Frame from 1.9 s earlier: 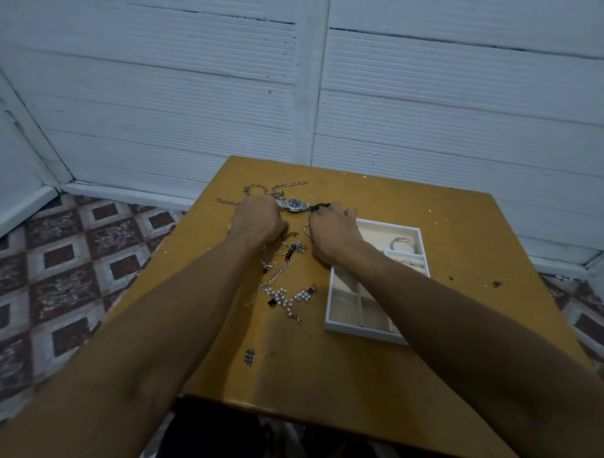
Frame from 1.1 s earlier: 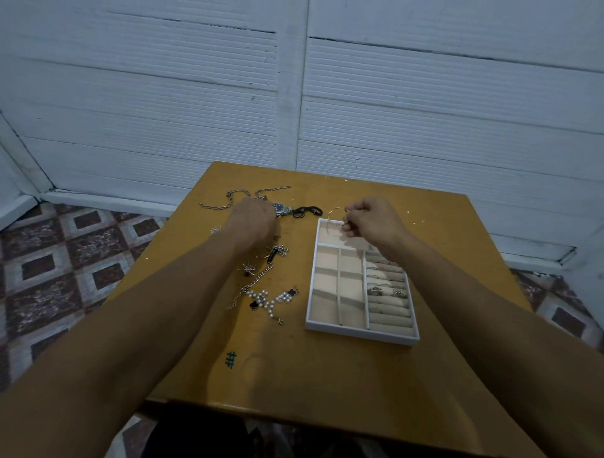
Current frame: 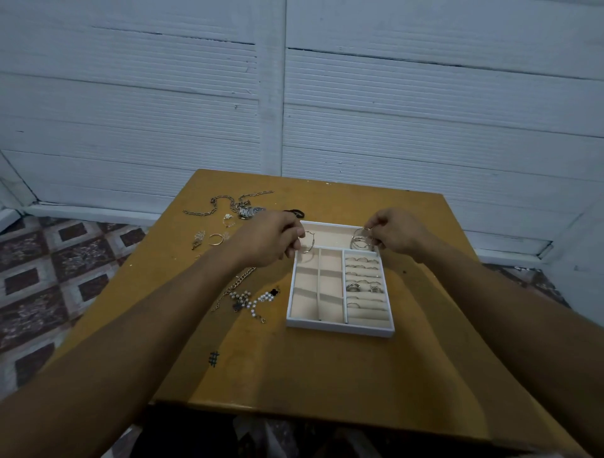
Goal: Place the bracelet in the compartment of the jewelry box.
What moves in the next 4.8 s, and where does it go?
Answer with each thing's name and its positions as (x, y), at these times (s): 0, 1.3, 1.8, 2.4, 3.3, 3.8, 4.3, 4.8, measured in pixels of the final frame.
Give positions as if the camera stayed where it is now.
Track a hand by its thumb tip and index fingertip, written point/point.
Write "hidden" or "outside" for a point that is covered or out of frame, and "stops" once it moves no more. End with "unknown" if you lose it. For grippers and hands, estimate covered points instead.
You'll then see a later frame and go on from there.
large thin hoop earring: (305, 242) (331, 243) (359, 244) (362, 244) hidden hidden hidden hidden
left hand: (300, 226)/(303, 237) (326, 230)/(328, 233) (348, 232)/(353, 234) (355, 239)/(358, 238) (216, 238)/(215, 228) (215, 239)/(210, 227) (217, 240)/(215, 232) (219, 239)/(218, 229)
right hand: (374, 231)/(367, 233) (373, 237)/(365, 236) (390, 233)/(384, 229) (393, 238)/(388, 236) (287, 239)/(282, 234) (236, 253)/(247, 247) (240, 255)/(246, 246) (243, 257)/(241, 254)

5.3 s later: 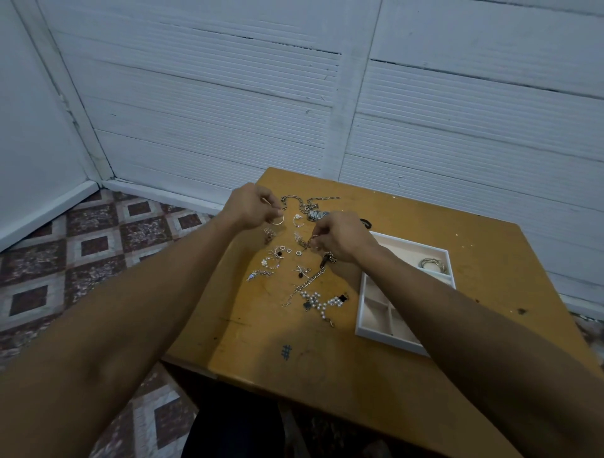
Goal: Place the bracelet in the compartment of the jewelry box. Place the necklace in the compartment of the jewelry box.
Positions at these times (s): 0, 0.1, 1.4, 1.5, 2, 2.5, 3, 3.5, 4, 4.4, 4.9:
medium metal hoop earring: (277, 218) (275, 216) (385, 253) (385, 252) (384, 249) (398, 251) (431, 263) (437, 264) hidden hidden hidden
medium metal hoop earring: (315, 243) (315, 241) (438, 260) (438, 260) (428, 264) (428, 264) hidden hidden hidden hidden hidden
left hand: (281, 213)/(279, 211) (280, 211)/(278, 209) (391, 246)/(390, 246) (389, 245)/(388, 245) (386, 242)/(386, 243) (399, 242)/(396, 243) (427, 256)/(428, 259) (430, 260)/(432, 265) (413, 248)/(412, 251) (285, 224)/(286, 226) (253, 235)/(253, 236)
right hand: (314, 241)/(313, 239) (315, 238)/(316, 236) (444, 255)/(440, 257) (442, 256)/(437, 258) (436, 262)/(431, 262) (438, 262)/(433, 263) (461, 253)/(454, 249) (467, 259)/(461, 256) (444, 250)/(435, 247) (344, 228)/(340, 226) (291, 221)/(298, 219)

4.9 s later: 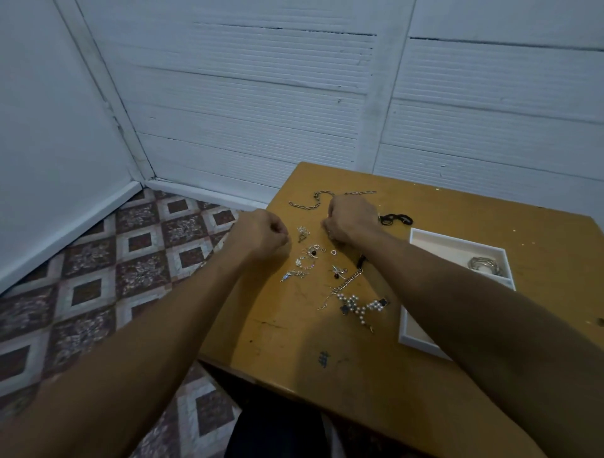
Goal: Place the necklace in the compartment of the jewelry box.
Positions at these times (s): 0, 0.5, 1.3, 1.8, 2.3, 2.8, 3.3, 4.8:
small hoop earring with white ornament: hidden hidden (356, 213) (429, 248) (448, 278) (442, 279) (445, 280) hidden
small hoop earring with white ornament: (300, 263) (302, 261) (305, 258) (345, 273) (377, 277) (391, 276) (402, 270) hidden
left hand: (286, 234)/(286, 235) (314, 263)/(299, 259) (309, 252)/(302, 252) (351, 254)/(345, 261) (376, 274)/(363, 274) (390, 268)/(391, 268) (400, 260)/(402, 261) (453, 270)/(452, 267)
right hand: (325, 218)/(333, 216) (325, 218)/(331, 217) (362, 201)/(366, 211) (449, 235)/(438, 241) (468, 266)/(457, 269) (465, 272)/(450, 276) (469, 266)/(454, 267) (519, 274)/(510, 267)

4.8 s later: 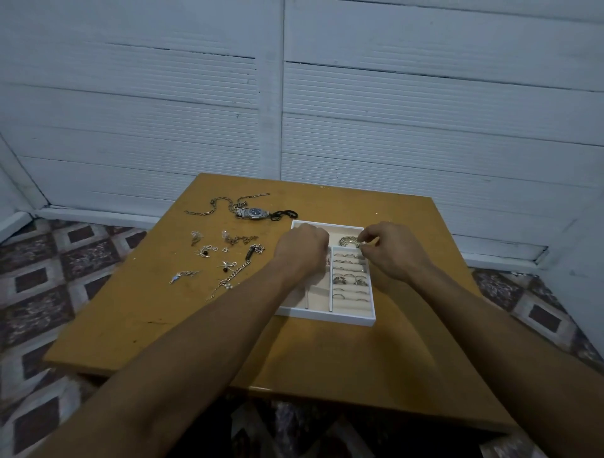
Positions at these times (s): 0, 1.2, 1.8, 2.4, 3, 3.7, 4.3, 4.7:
pearl bracelet with black charm: hidden (249, 291) (244, 289) (248, 288) (251, 295) (273, 292) (273, 306) (275, 310)
left hand: (319, 248)/(320, 246) (213, 277)/(220, 269) (219, 239)/(238, 249) (219, 237)/(243, 246) (250, 255)/(297, 274) (262, 283)/(307, 282) (261, 279)/(299, 279) (280, 291)/(302, 283)
right hand: (362, 243)/(359, 239) (243, 290)/(256, 285) (249, 262)/(252, 265) (244, 243)/(249, 248) (250, 245)/(246, 249) (274, 241)/(269, 241) (279, 307)/(279, 312) (285, 303)/(278, 302)

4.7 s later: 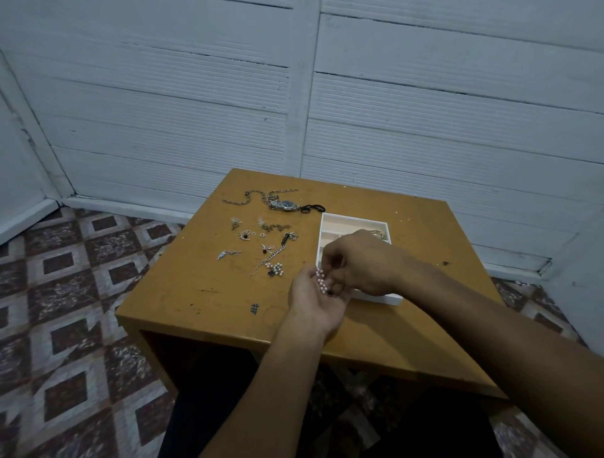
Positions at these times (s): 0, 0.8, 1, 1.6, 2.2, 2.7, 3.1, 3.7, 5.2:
pearl bracelet with black charm: (275, 269) (275, 269) (275, 269) (275, 269) (275, 269) (271, 271) (280, 270) (295, 262) (293, 282)
left hand: (322, 267)/(342, 260) (332, 246)/(341, 263) (335, 239)/(336, 262) (290, 236)/(295, 239) (246, 265)/(252, 266) (259, 284)/(266, 278) (268, 276)/(271, 281) (270, 256)/(284, 262) (281, 257)/(312, 259)
right hand: (331, 273)/(324, 273) (357, 267)/(348, 268) (359, 270)/(351, 271) (340, 274)/(331, 277) (272, 267)/(279, 259) (275, 267)/(275, 261) (288, 264)/(290, 265) (301, 246)/(302, 250) (305, 287)/(305, 286)

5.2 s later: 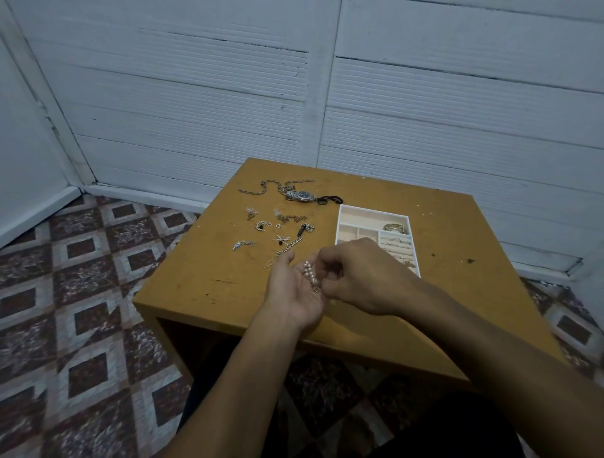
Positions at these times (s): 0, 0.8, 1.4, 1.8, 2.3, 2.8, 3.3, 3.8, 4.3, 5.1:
pearl bracelet with black charm: (311, 276) (321, 283) (335, 261) (346, 271) stops
left hand: (298, 249)/(330, 253) (317, 255)/(346, 259) (350, 238)/(350, 243) (355, 237)/(360, 245) (327, 233)/(332, 237) (273, 246)/(270, 233) (264, 260)/(264, 248) (271, 261)/(271, 245) (283, 241)/(289, 237) (293, 221)/(319, 242)
right hand: (323, 282)/(323, 281) (329, 259)/(327, 262) (367, 240)/(358, 246) (375, 244)/(367, 250) (355, 248)/(348, 256) (313, 250)/(305, 250) (282, 251)/(276, 244) (291, 249)/(293, 252) (313, 215)/(314, 217) (320, 187)/(310, 179)

